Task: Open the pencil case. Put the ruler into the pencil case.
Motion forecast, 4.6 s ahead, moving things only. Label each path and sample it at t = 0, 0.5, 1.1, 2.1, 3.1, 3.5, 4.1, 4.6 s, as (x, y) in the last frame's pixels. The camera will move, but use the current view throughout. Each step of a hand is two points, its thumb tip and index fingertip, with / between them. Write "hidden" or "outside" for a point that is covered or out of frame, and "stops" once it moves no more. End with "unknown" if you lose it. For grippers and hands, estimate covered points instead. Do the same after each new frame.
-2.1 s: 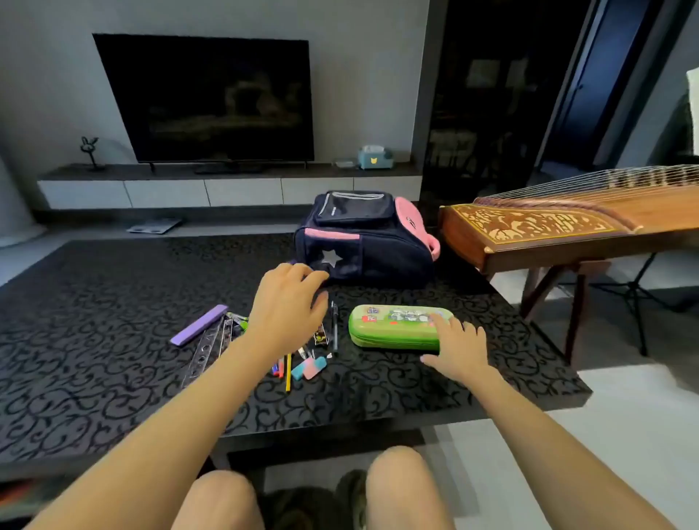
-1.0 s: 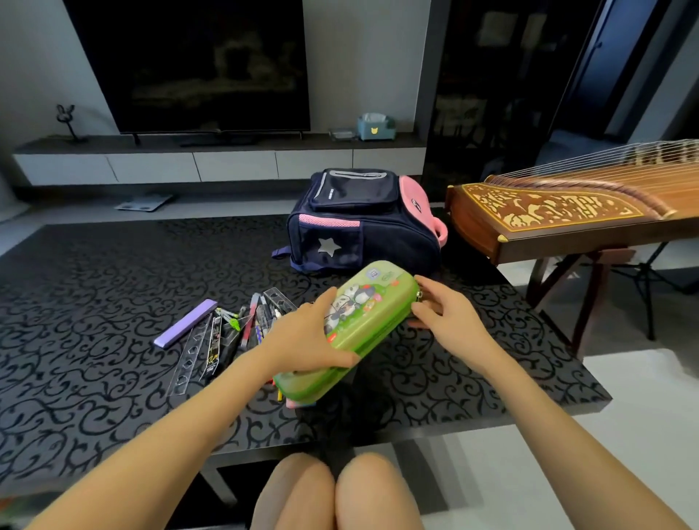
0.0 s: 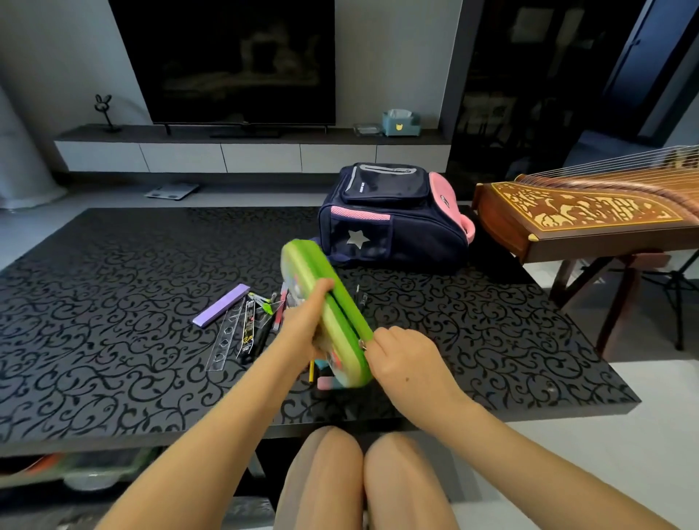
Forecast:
green pencil case: (329, 314) (350, 306) (434, 339) (449, 333) (449, 333) (446, 331) (444, 330) (448, 325)
left hand: (340, 283)/(336, 306) (359, 273)/(347, 298) (450, 361)/(434, 305) (362, 308)/(366, 307) (369, 354)/(371, 354) (415, 364)/(413, 348) (414, 317)/(412, 319) (389, 333)/(395, 326)
right hand: (369, 335)/(381, 361) (386, 377)/(386, 367) (490, 333)/(492, 316) (403, 361)/(408, 350) (452, 379)/(436, 369) (488, 343)/(485, 341) (466, 353)/(460, 352) (447, 345)/(423, 340)

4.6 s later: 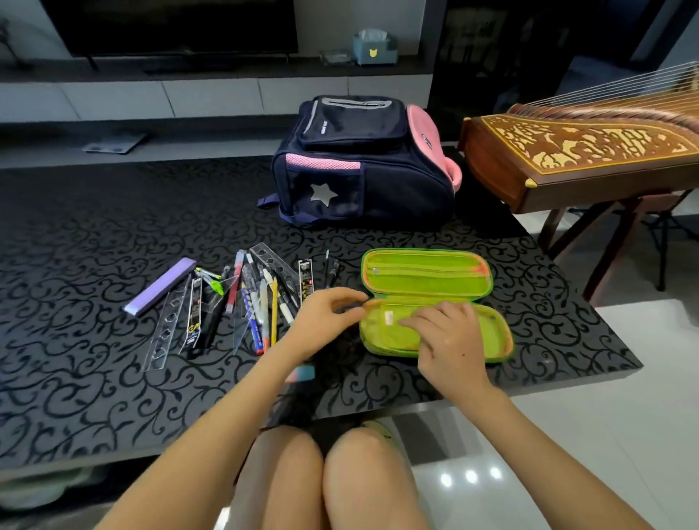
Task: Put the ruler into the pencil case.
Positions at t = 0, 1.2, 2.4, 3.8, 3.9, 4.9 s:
green pencil case: (431, 303) (415, 314) (429, 303) stops
clear stencil ruler: (166, 328) (147, 340) (479, 344) hidden hidden hidden
clear set square: (240, 331) (236, 318) (470, 364) hidden hidden hidden
left hand: (361, 312)/(368, 302) (115, 381)/(119, 383) (389, 339)/(387, 328) (353, 299)/(356, 302) (290, 295)/(293, 296) (205, 322)/(200, 322)
right hand: (430, 326)/(401, 320) (246, 311)/(234, 309) (493, 338)/(493, 342) (380, 310)/(371, 305) (335, 316)/(329, 309) (294, 276)/(296, 271)

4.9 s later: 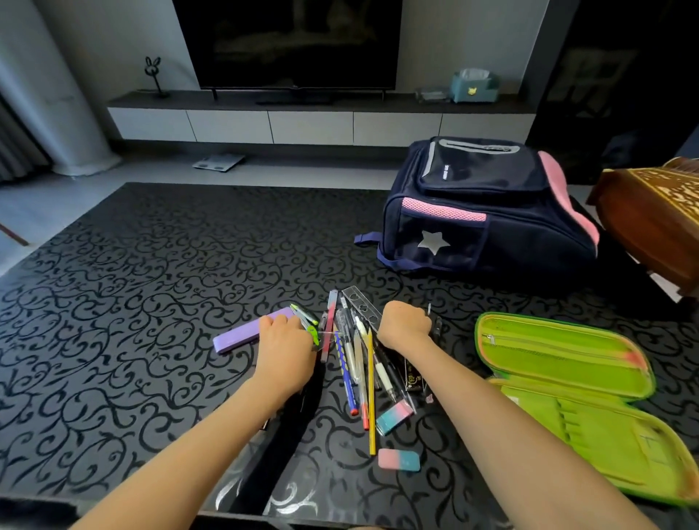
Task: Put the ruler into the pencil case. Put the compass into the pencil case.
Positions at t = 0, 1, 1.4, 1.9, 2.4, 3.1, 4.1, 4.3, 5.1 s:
clear stencil ruler: (367, 311) (426, 373) (612, 487) outside (583, 440) hidden hidden (565, 455) hidden
clear set square: (323, 337) (409, 377) (604, 499) (684, 528) hidden hidden hidden hidden hidden
left hand: (299, 367)/(295, 367) (398, 362)/(402, 373) (509, 419)/(500, 411) (535, 415)/(521, 411) (548, 375)/(536, 385) (529, 440)/(528, 433) (527, 427)/(519, 423) (528, 420)/(525, 413) (469, 326)/(462, 323)
right hand: (393, 329)/(394, 323) (424, 377)/(427, 378) (604, 458)/(617, 437) outside (580, 442)/(567, 437) (617, 477)/(603, 479) (633, 498)/(596, 441) outside/(613, 498) (481, 335)/(490, 347)

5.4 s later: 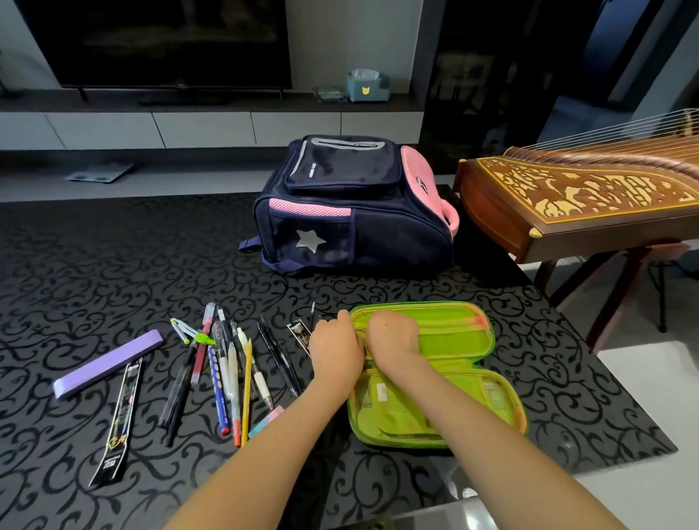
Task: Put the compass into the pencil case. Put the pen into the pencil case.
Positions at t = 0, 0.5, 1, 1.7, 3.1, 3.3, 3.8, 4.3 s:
black pen refill packet: (300, 334) (327, 362) (314, 318) (374, 308) hidden hidden (405, 350) (405, 350)
thin black pen refill: (285, 360) (285, 360) (285, 360) (285, 360) (285, 360) (285, 360) (278, 351) (272, 343)
left hand: (348, 329)/(343, 325) (302, 320)/(307, 313) (284, 326)/(280, 334) (357, 332)/(360, 335) (397, 325)/(384, 327) (382, 342)/(385, 338) (353, 333)/(349, 331) (245, 348)/(242, 353)
right hand: (383, 323)/(378, 322) (412, 320)/(418, 319) (313, 334)/(323, 333) (359, 314)/(359, 320) (424, 324)/(417, 325) (429, 321)/(421, 326) (431, 325)/(426, 318) (299, 358)/(302, 352)

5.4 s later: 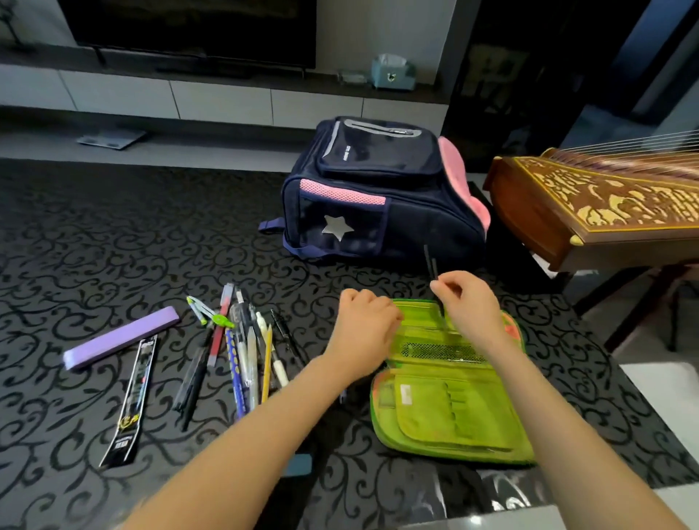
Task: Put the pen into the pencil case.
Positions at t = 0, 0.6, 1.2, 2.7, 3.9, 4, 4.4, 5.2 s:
green pencil case: (450, 375) (460, 379) (461, 381) (455, 375) (455, 370) (460, 370) (466, 371) (466, 371)
green compass: (210, 314) (210, 314) (210, 314) (210, 314) (210, 314) (210, 314) (202, 306) (294, 309)
long purple box: (121, 338) (121, 338) (139, 330) (482, 328) (441, 321) (441, 320) (454, 328) (454, 328)
left hand: (392, 320)/(396, 322) (399, 328)/(400, 326) (132, 340)/(121, 328) (409, 323)/(395, 314) (408, 309)/(408, 312) (406, 309)/(407, 309) (256, 299)/(253, 302) (306, 320)/(297, 306)
right hand: (432, 282)/(433, 285) (453, 325)/(426, 322) (271, 342)/(266, 346) (511, 330)/(504, 320) (457, 329)/(476, 327) (460, 324)/(473, 327) (338, 325)/(341, 332) (313, 309)/(304, 321)

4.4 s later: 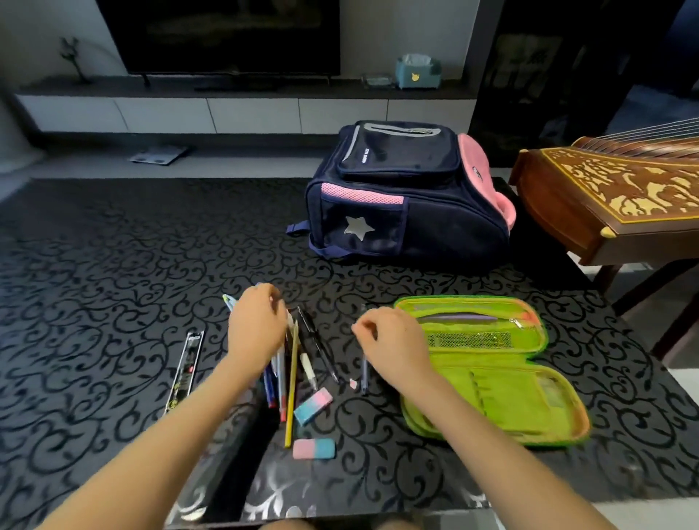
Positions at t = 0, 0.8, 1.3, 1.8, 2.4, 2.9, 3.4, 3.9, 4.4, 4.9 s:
green compass: (232, 303) (313, 305) (480, 287) (454, 312) hidden hidden hidden hidden hidden hidden
black pen refill packet: (183, 374) (183, 374) (183, 374) (183, 374) (183, 374) (183, 374) (173, 359) (292, 336) (483, 265) (450, 299)
left hand: (278, 296)/(276, 299) (322, 314)/(314, 301) (431, 318)/(429, 315) (421, 335)/(425, 324) (412, 324)/(424, 328) (417, 332)/(419, 329) (181, 383)/(166, 380) (295, 334)/(300, 332) (416, 314)/(423, 308) (432, 316)/(429, 319)
right hand: (354, 319)/(357, 326) (329, 303)/(321, 315) (488, 274)/(481, 277) (452, 301)/(450, 301) (442, 311)/(436, 307) (476, 330)/(447, 321) (387, 348)/(364, 340) (359, 336)/(354, 329) (488, 266)/(481, 266) (461, 304)/(460, 311)

